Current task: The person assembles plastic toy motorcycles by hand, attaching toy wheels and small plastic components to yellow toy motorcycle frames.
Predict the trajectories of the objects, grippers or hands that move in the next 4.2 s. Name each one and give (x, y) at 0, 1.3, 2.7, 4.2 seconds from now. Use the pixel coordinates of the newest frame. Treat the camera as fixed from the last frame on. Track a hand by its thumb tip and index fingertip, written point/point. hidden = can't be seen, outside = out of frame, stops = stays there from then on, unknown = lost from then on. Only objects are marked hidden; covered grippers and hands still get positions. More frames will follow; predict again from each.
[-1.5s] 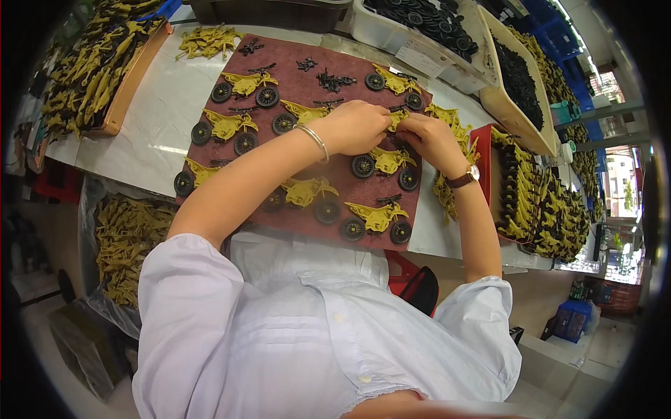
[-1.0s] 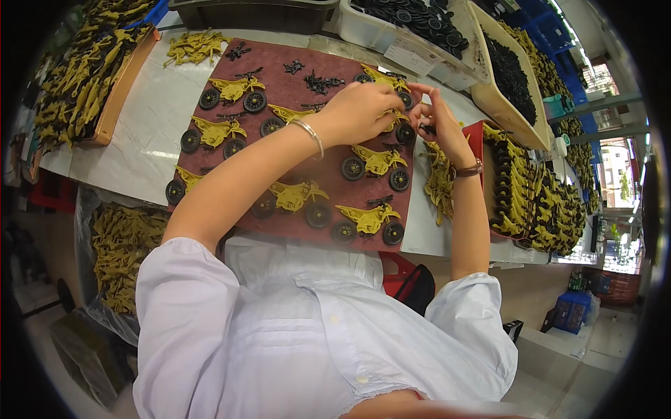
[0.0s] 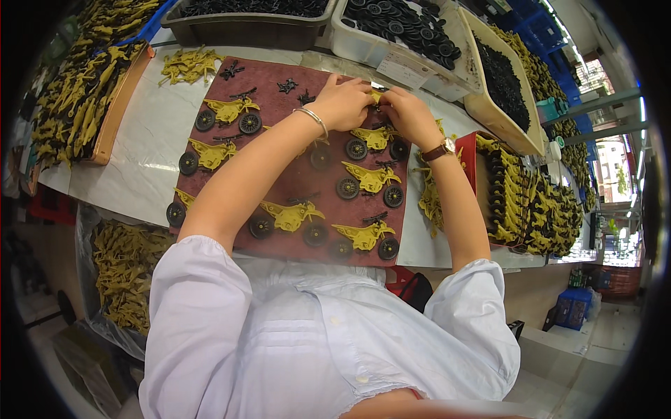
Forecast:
yellow toy motorcycle: (290, 217) (290, 217) (290, 217) (318, 218)
yellow motorcycle body half: hidden hidden (461, 217) (313, 218)
left hand: (362, 112)/(375, 99) (286, 149)/(294, 134) (275, 178)/(278, 182) (301, 210)/(306, 199)
right hand: (386, 108)/(386, 103) (344, 47)/(313, 50) (459, 230)/(471, 226) (336, 231)/(355, 207)

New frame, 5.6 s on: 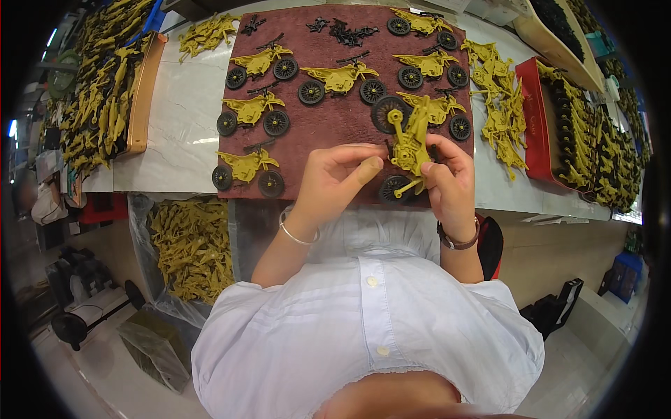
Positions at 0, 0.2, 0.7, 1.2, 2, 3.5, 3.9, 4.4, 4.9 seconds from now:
yellow toy motorcycle: (410, 147) (408, 149) (401, 149) (399, 150) (401, 154) (387, 161) (336, 139) (327, 144) (327, 144)
yellow toy motorcycle: (444, 174) (444, 174) (444, 174) (444, 174) (444, 174) (444, 174) (444, 174) (444, 174) (459, 179)
yellow motorcycle body half: (410, 145) (408, 147) (401, 147) (399, 148) (404, 154) (385, 160) (336, 139) (327, 144) (327, 144)
left hand: (380, 168)/(383, 158) (381, 172)/(384, 162) (378, 170)/(380, 163) (368, 164)/(371, 161) (391, 171)/(386, 151) (388, 182)/(388, 152) (337, 149)/(330, 118) (401, 180)/(404, 161) (419, 177)/(419, 168)
right hand: (419, 166)/(415, 143) (411, 166)/(410, 146) (400, 168)/(403, 146) (396, 172)/(400, 146) (395, 181)/(400, 155) (412, 174)/(418, 138) (500, 161)/(514, 148) (510, 155)/(516, 150) (532, 161)/(528, 161)

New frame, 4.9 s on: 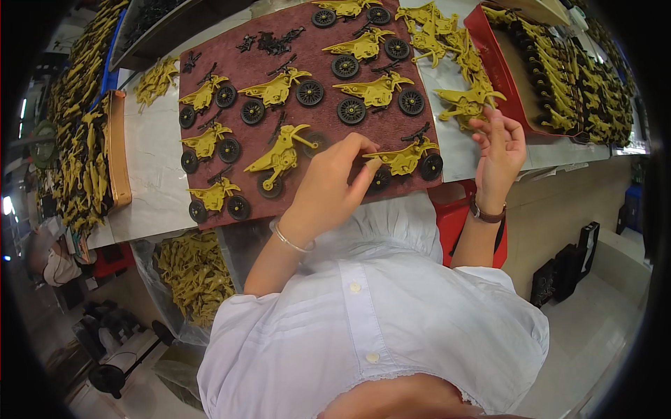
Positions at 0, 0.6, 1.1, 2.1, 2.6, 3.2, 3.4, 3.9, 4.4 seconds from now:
yellow toy motorcycle: (404, 159) (404, 147) (383, 140) (382, 155) (383, 162) (378, 164) (376, 167) (371, 157) (366, 155)
yellow motorcycle body half: (469, 102) (457, 106) (456, 107) (380, 152) (383, 163) (377, 164) (376, 167) (371, 157) (366, 158)
left hand: (373, 165)/(371, 156) (372, 136)/(392, 130) (339, 127)/(372, 122) (374, 158)/(371, 138) (377, 173)/(376, 149) (367, 169)/(367, 149) (366, 174)/(366, 150) (356, 160)/(353, 136) (356, 171)/(353, 140)
right hand: (500, 115)/(498, 116) (472, 108)/(472, 95) (476, 107)/(465, 85) (412, 164)/(403, 123) (408, 171)/(401, 138) (407, 163)/(400, 137) (404, 170)/(401, 144) (400, 154)/(393, 140) (399, 160)/(401, 124)

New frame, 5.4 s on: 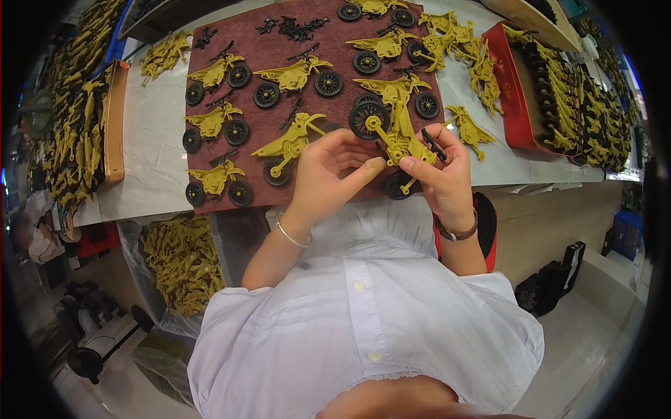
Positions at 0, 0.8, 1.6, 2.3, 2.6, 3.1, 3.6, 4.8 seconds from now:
yellow toy motorcycle: (403, 141) (407, 153) (403, 144) (411, 153) (425, 167) (398, 162) (394, 151) (402, 156)
yellow motorcycle body half: (403, 140) (408, 152) (403, 143) (412, 153) (428, 169) (403, 163) (393, 151) (399, 158)
left hand: (377, 164)/(374, 144) (383, 171)/(372, 139) (368, 161)/(366, 141) (379, 175)/(370, 137) (381, 185)/(376, 150) (395, 188)/(385, 117) (371, 152)/(362, 120) (402, 169)/(400, 129)
right hand: (404, 162)/(416, 138) (400, 173)/(399, 141) (389, 162)/(390, 149) (395, 171)/(397, 142) (397, 192)/(402, 163) (386, 187)/(389, 162) (417, 168)/(425, 135) (424, 175)/(449, 134)

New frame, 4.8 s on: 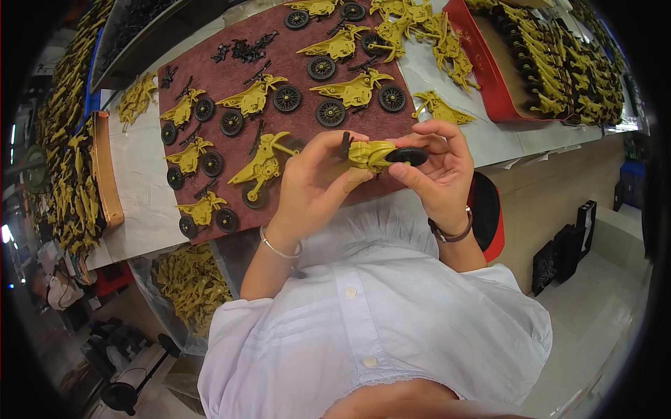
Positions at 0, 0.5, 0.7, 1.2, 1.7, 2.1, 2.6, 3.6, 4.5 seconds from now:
yellow toy motorcycle: (375, 155) (387, 145) (369, 155) stops
yellow toy motorcycle: (355, 92) (355, 92) (355, 92) (363, 92) (346, 86) (357, 129) (344, 135) (361, 135) (360, 123)
yellow motorcycle body half: (373, 158) (386, 145) (373, 151) stops
yellow motorcycle body half: (442, 110) (438, 114) (479, 102) (457, 139) (454, 138) (360, 130) (341, 134) (358, 136) (359, 121)
left hand: (367, 173)/(358, 133) (376, 137)/(382, 110) (336, 105)/(337, 86) (340, 93)/(329, 85) (299, 80)/(323, 72) (286, 111)/(329, 104) (302, 122)/(330, 116) (339, 138)/(339, 112) (337, 144)/(336, 127)
right hand: (393, 174)/(412, 126) (443, 125)/(448, 96) (466, 114)/(492, 87) (473, 140)/(483, 131) (478, 138)/(470, 123) (417, 128)/(409, 105) (384, 141)/(373, 126) (371, 151)/(370, 95) (367, 144)/(364, 115)

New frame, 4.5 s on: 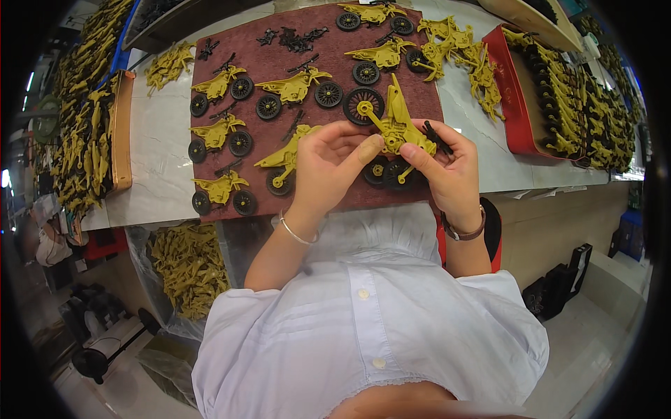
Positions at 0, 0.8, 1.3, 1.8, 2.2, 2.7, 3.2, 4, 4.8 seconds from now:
yellow toy motorcycle: (398, 131) (396, 138) (393, 134) (411, 141) (407, 94) (400, 95) stops
yellow toy motorcycle: (385, 56) (385, 56) (385, 56) (385, 56) (385, 56) (386, 56) (372, 31) (388, 144) (396, 157)
yellow motorcycle body half: (398, 129) (398, 135) (392, 134) (415, 142) (408, 94) (400, 95) stops
yellow motorcycle body half: hidden hidden hidden hidden (480, 76) (481, 104) (481, 114) (387, 144) (393, 160)
left hand: (376, 146)/(377, 130) (370, 139)/(366, 114) (361, 126)/(357, 99) (385, 155)/(399, 124) (402, 96)/(396, 76) (363, 60)/(357, 46) (336, 20)/(345, 25) (330, 114)/(369, 117) (378, 163)/(383, 139)
right hand: (404, 151)/(404, 124) (402, 159)/(404, 131) (403, 161)/(410, 124) (411, 163)/(409, 142) (465, 89)/(479, 66) (485, 119)/(493, 113) (483, 129)/(491, 122) (427, 153)/(421, 136) (416, 174)/(421, 117)

